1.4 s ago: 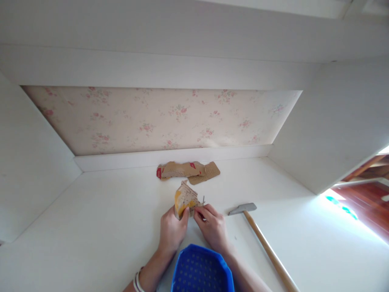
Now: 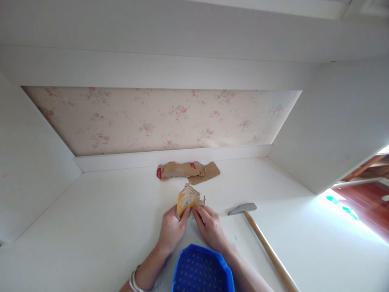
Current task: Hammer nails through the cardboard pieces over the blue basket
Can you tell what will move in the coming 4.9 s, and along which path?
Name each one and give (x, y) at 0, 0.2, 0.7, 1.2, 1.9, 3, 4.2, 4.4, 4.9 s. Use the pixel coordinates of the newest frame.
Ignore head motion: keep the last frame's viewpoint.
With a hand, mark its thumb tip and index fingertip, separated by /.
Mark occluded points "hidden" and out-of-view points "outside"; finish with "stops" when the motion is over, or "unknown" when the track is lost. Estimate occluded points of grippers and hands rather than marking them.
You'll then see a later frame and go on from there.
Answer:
cardboard piece with yellow tape: (188, 200) (170, 193) (172, 194) (192, 204) (185, 201) (185, 206) (185, 207) (187, 208) (192, 207)
left hand: (188, 207)/(188, 208) (175, 200)/(174, 203) (174, 197)/(174, 199) (194, 215)/(198, 211) (188, 206)/(185, 200) (182, 199)/(186, 199) (181, 197)/(187, 199) (184, 199)/(190, 205) (189, 203)/(191, 216)
right hand: (196, 213)/(190, 213) (198, 211)/(193, 211) (202, 206)/(198, 209) (197, 211)/(195, 210) (201, 205)/(200, 203) (204, 201)/(205, 196) (207, 200)/(209, 194) (198, 210)/(201, 204) (195, 215)/(193, 222)

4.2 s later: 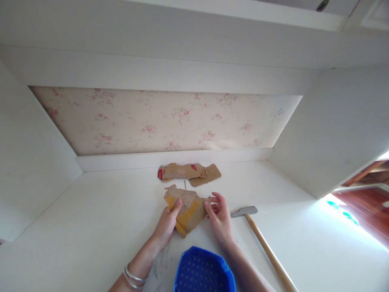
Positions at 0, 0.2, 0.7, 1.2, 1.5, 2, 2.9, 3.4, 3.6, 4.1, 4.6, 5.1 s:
cardboard piece with yellow tape: (186, 208) (189, 210) (193, 209) (176, 237) (159, 266) outside (233, 290) (223, 272) (222, 270) (219, 268) (187, 248) (183, 254)
left hand: (182, 199)/(188, 201) (185, 200)/(191, 207) (190, 204)/(192, 218) unknown
right hand: (208, 202)/(210, 196) (199, 212)/(202, 206) (196, 217)/(194, 225) (213, 207)/(209, 208) (212, 209)/(207, 207) (260, 291)/(251, 273) (270, 278)/(265, 269) (254, 276)/(253, 276) (252, 281)/(254, 291) (246, 277)/outside outside/(249, 278) (261, 291)/(243, 288)

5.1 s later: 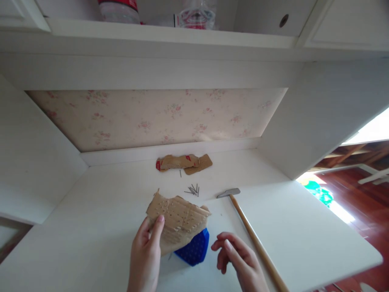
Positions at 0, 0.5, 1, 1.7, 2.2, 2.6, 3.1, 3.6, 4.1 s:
cardboard piece with yellow tape: (176, 222) (199, 233) (200, 235) (197, 233) (192, 230) (190, 230) stops
thin metal nail: hidden hidden hidden hidden hidden (206, 186) (202, 219) stops
left hand: (163, 217)/(163, 210) (191, 257)/(208, 245) (208, 269)/(210, 249) (211, 261)/(213, 245) (200, 252)/(206, 246) (199, 253)/(208, 248) (201, 253)/(210, 248) (199, 252)/(208, 251) (199, 224)/(200, 216)
right hand: (227, 239)/(217, 240) (233, 239)/(226, 238) (223, 219)/(219, 222) (195, 194)/(195, 191) (197, 193)/(197, 188) (209, 189)/(205, 189) (205, 219)/(200, 223) (201, 222)/(194, 226) (202, 223)/(195, 230)

